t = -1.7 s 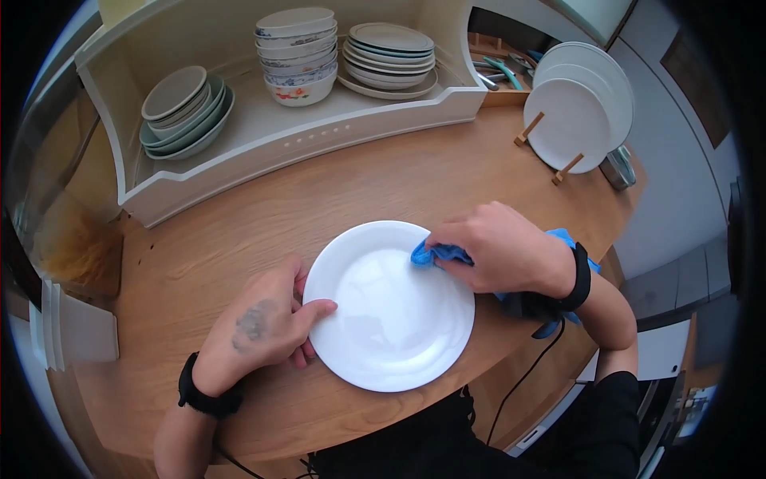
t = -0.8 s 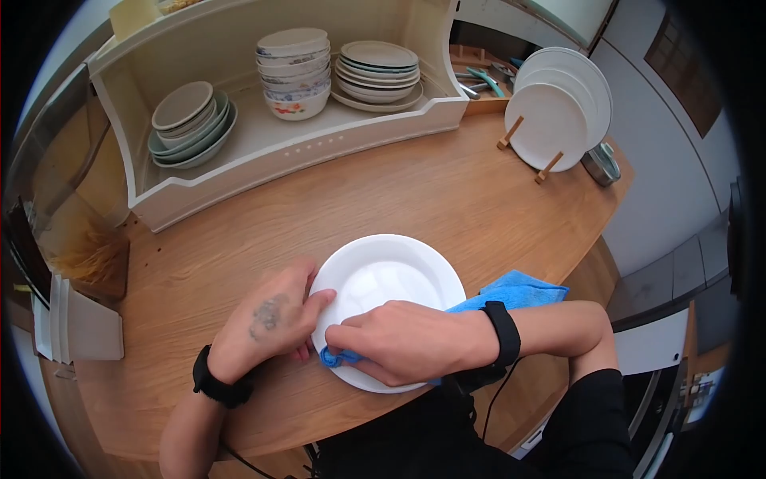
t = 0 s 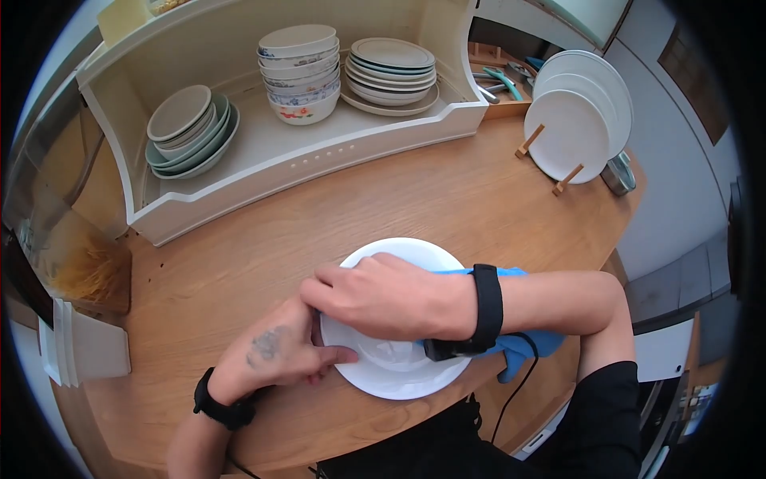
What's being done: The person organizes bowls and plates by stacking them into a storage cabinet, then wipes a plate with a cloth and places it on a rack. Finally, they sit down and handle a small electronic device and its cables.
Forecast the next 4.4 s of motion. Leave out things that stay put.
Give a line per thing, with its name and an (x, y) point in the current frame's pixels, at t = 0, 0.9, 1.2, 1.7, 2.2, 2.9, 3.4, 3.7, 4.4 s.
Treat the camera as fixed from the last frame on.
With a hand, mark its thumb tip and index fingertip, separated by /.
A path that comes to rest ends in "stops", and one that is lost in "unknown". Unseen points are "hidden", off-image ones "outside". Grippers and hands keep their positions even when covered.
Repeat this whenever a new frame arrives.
small white plate: (397, 319) (399, 326) (397, 325) (394, 326) (396, 326) (402, 326) (401, 323) (405, 333) (404, 332)
blue cloth: (509, 323) (515, 330) (528, 317) (553, 286) (529, 313) (507, 339) (531, 327) (532, 287) (503, 270)
left hand: (357, 359)/(333, 318) (350, 338)/(328, 309) (349, 332)/(323, 312) stops
right hand: (340, 310)/(327, 290) (375, 300)/(370, 291) (424, 266)/(411, 263) (463, 328)/(445, 315) (387, 386)/(372, 374) (371, 286)/(351, 283) (449, 272)/(433, 268) (501, 224)/(479, 225) (443, 274)/(451, 261)

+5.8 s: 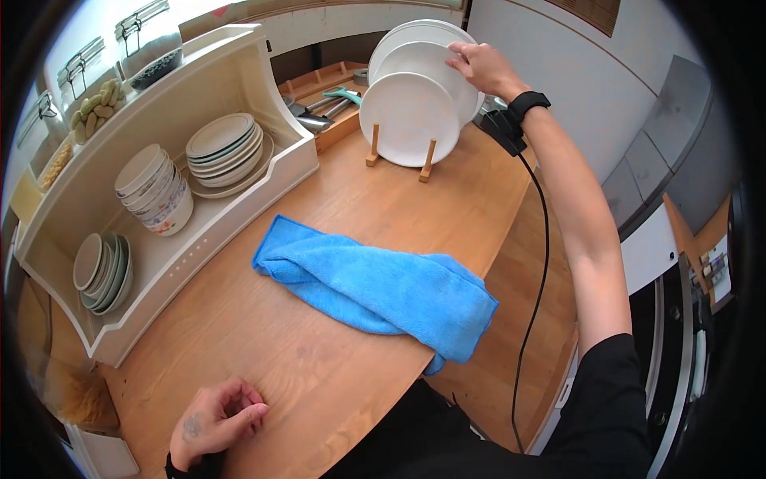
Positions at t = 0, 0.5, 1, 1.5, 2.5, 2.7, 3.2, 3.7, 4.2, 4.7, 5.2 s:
small white plate: (431, 72) (419, 71) (412, 66) stops
large white wide-rimmed plate: (419, 35) (419, 35) (424, 61) (418, 24) (230, 353) (232, 361) (250, 372) (258, 375) (253, 375) (252, 370) (254, 368)
blue cloth: (381, 287) (381, 287) (381, 287) (381, 287) (381, 287) (366, 290) (368, 235) (303, 247) (288, 248) (292, 258) (302, 232)
left hand: (263, 409)/(258, 409) (262, 409)/(256, 410) (261, 406)/(256, 408) (268, 407)/(260, 412) (162, 357)/(176, 343) (165, 357)/(179, 346) (191, 362)/(208, 359) (208, 370)/(216, 387) (215, 375)/(212, 384) (225, 381)/(204, 382) (226, 378)/(205, 385)
right hand: (449, 59)/(447, 46) (429, 77)/(430, 73) (444, 77)/(455, 77) (455, 10)/(467, 8) (257, 249)/(271, 256) (294, 267)/(284, 243) (306, 133)/(279, 143) (237, 321)/(221, 325) (241, 330)/(224, 337) (213, 310)/(202, 318) (253, 324)/(236, 329)

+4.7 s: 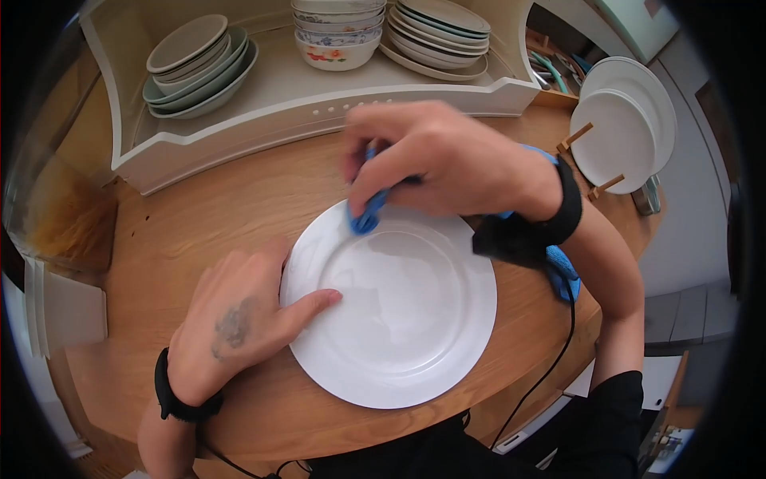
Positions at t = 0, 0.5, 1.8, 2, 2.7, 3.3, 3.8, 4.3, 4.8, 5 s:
large white wide-rimmed plate: (389, 299) (388, 297) (384, 308) (383, 310) (394, 323) (388, 323) (391, 321) (399, 320) stops
blue cloth: (521, 198) (517, 173) (511, 184) (497, 192) (544, 233) (528, 262) (548, 237) (570, 244) (555, 201) (556, 209)
left hand: (335, 297)/(285, 278) (336, 292)/(283, 283) (333, 299)/(290, 278) (331, 298)/(288, 278) (346, 306)/(296, 286) (338, 308)/(295, 282) (341, 310)/(290, 292) (337, 319)/(289, 281) (388, 436)/(387, 352) (383, 428)/(379, 347)
right hand: (386, 194)/(368, 197) (419, 239)/(395, 234) (376, 240)/(367, 229) (352, 256)/(345, 245) (469, 319)/(478, 304) (392, 347)/(389, 333) (419, 265)/(415, 246) (515, 324)/(481, 315) (426, 232)/(405, 230) (448, 245)/(432, 229)

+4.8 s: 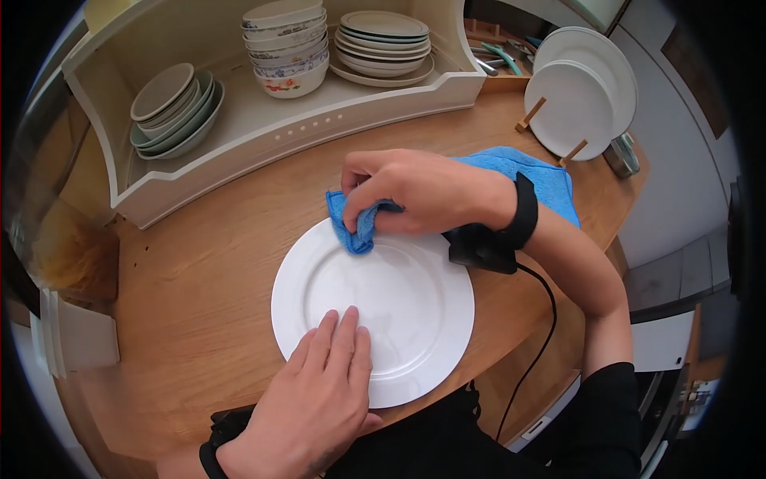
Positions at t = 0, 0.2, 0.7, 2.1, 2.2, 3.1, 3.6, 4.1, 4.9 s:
blue cloth: (503, 174) (506, 181) (529, 184) (505, 182) (505, 181) (511, 181) (512, 182) stops
left hand: (377, 417)/(361, 334) (372, 411)/(354, 331) (370, 413)/(365, 335) (360, 403)/(364, 326) stops
right hand: (381, 222)/(362, 223) (405, 231)/(389, 219) (440, 239)/(425, 227) (406, 210)/(415, 197) (406, 202)/(417, 191) (409, 215)/(416, 193) (412, 214)/(431, 198) (401, 207)/(427, 195) (402, 202)/(418, 196)

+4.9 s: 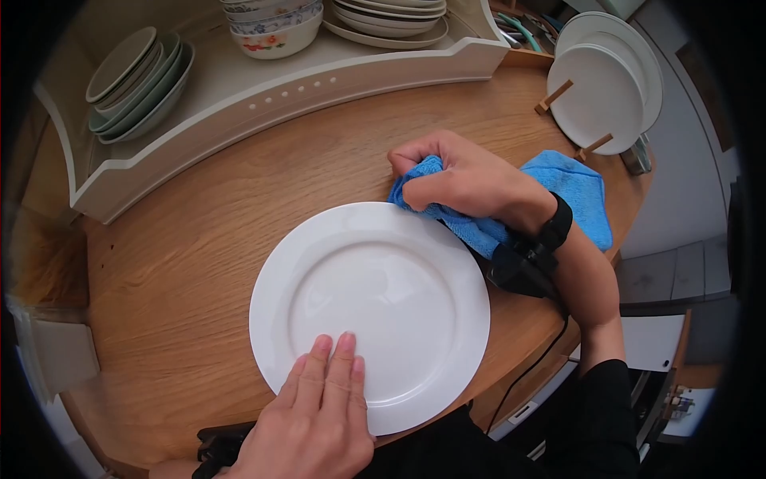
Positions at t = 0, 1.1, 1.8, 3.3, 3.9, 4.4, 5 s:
large white wide-rimmed plate: (370, 317) (369, 321) (372, 326) (369, 318) (364, 297) (369, 296) (374, 301)
blue cloth: (551, 189) (569, 234) (583, 251) (583, 245) (535, 243) (585, 243) (589, 258)
left hand: (353, 432)/(352, 357) (373, 438)/(351, 364) (370, 443)/(353, 368) (400, 441)/(395, 375) (383, 407)/(368, 350) (391, 407)/(370, 350) (405, 423)/(400, 363)
right hand: (407, 195)/(428, 189) (476, 323)/(457, 305) (502, 329)/(462, 334) (451, 264)/(421, 250) (383, 308)/(316, 301) (465, 277)/(433, 245) (482, 304)/(438, 280)

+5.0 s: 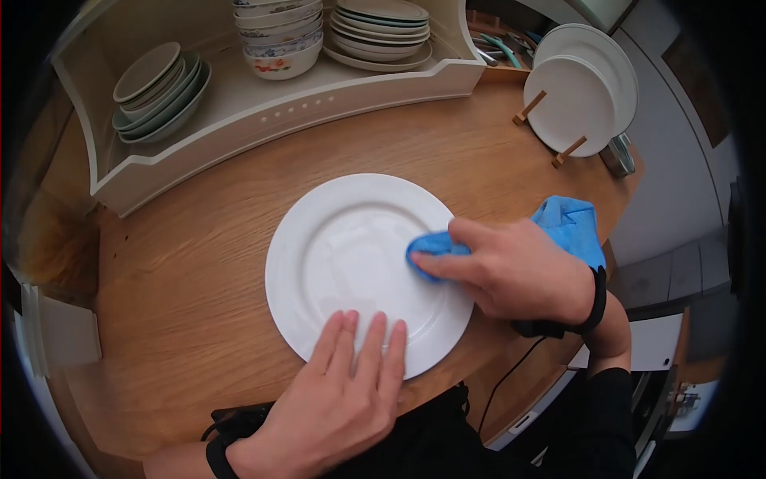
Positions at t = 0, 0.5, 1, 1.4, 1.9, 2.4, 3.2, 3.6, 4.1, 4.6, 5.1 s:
large white wide-rimmed plate: (369, 277) (378, 265) (379, 264) (377, 264) (375, 261) (374, 269) (388, 290) (389, 289) (381, 284) (372, 279) (366, 283)
blue cloth: (557, 234) (549, 221) (543, 252) (568, 219) (557, 241) (564, 239) (545, 221) (560, 267) (548, 313) (503, 263) (463, 314)
left hand: (399, 393)/(393, 330) (352, 357)/(345, 310) (343, 360)/(345, 312) (347, 358)/(344, 313) (358, 355)/(345, 310) (417, 423)/(416, 364) (376, 390)/(346, 340) (370, 388)/(348, 338) (386, 388)/(346, 335) (356, 379)/(346, 332) (362, 389)/(354, 344)
right hand: (464, 282)/(424, 261) (438, 242)/(394, 211) (444, 350)/(398, 317) (466, 238)/(430, 223) (470, 306)/(441, 271) (452, 262)/(411, 242) (448, 259)/(408, 226) (482, 349)/(451, 310) (469, 388)/(416, 361) (451, 200)/(418, 222) (317, 275)/(310, 288)

